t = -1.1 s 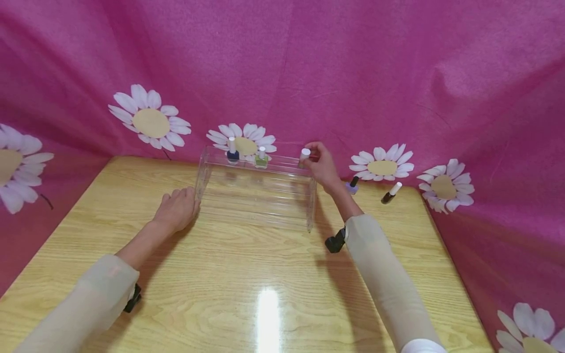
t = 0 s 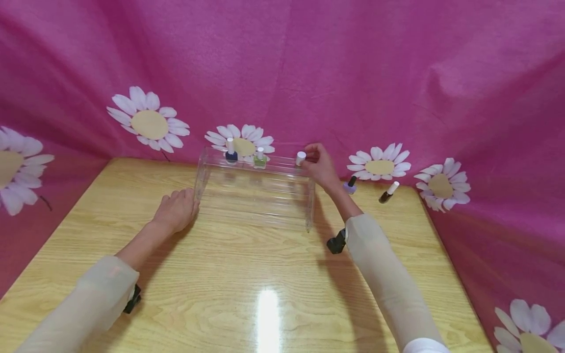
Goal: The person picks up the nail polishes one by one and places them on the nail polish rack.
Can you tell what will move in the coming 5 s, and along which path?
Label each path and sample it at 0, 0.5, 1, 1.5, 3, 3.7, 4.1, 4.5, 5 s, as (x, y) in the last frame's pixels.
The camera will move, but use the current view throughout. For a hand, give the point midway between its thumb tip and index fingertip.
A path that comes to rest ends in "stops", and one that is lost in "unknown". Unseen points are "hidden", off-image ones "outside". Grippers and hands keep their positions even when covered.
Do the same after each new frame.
lavender nail polish with black cap: (350, 185) (350, 185) (350, 185) (350, 185) (347, 188) (348, 185) (342, 177) (336, 172) (315, 166)
right hand: (306, 157) (333, 157) (349, 162) (352, 170) (347, 186) (349, 184) (344, 176) (339, 170) (318, 167)

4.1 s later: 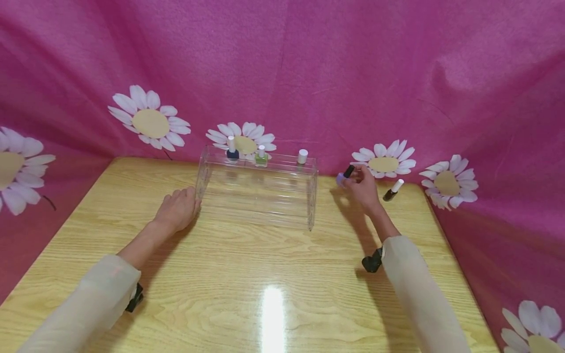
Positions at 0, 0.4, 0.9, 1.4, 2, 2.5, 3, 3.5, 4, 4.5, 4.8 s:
lavender nail polish with black cap: (344, 176) (338, 170) (317, 165) (285, 162) (258, 170) (245, 168) (237, 168) (233, 167) (232, 165) (231, 170) (231, 172)
right hand: (347, 174) (342, 168) (321, 165) (291, 163) (263, 168) (251, 167) (243, 167) (240, 166) (238, 165) (238, 169) (237, 170)

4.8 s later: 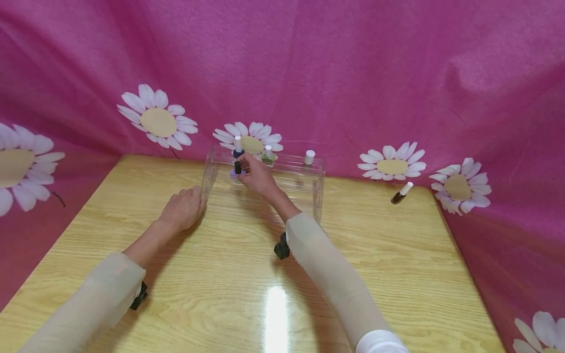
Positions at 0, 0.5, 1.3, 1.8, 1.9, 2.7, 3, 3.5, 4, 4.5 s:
right hand: (244, 170) (256, 170) (315, 160) (352, 166) (359, 167) (397, 175) (401, 184) (399, 190) (398, 185) (392, 189)

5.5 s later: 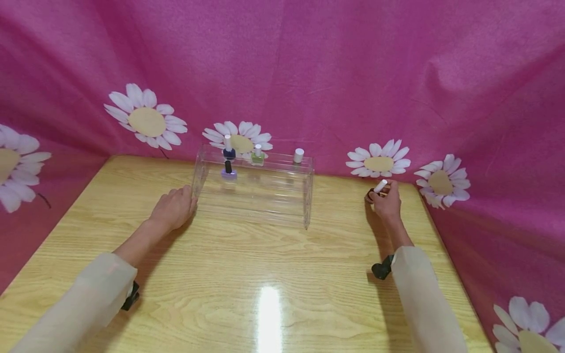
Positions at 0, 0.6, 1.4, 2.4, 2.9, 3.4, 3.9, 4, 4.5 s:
dark red nail polish with white cap: (376, 191) (370, 176) (339, 166) (297, 164) (280, 169) (273, 171) (264, 167) (263, 167) (258, 170)
right hand: (376, 187) (369, 174) (340, 165) (300, 164) (283, 169) (277, 170) (267, 166) (268, 165) (260, 169)

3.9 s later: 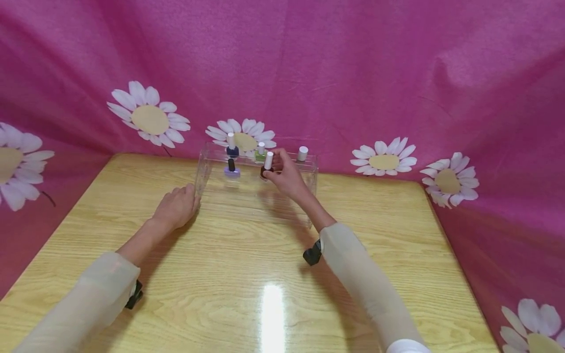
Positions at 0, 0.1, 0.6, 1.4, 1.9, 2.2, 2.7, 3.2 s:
right hand: (271, 165) (271, 163) (264, 167) (263, 168) (270, 167) (279, 167) (301, 172) (329, 177)

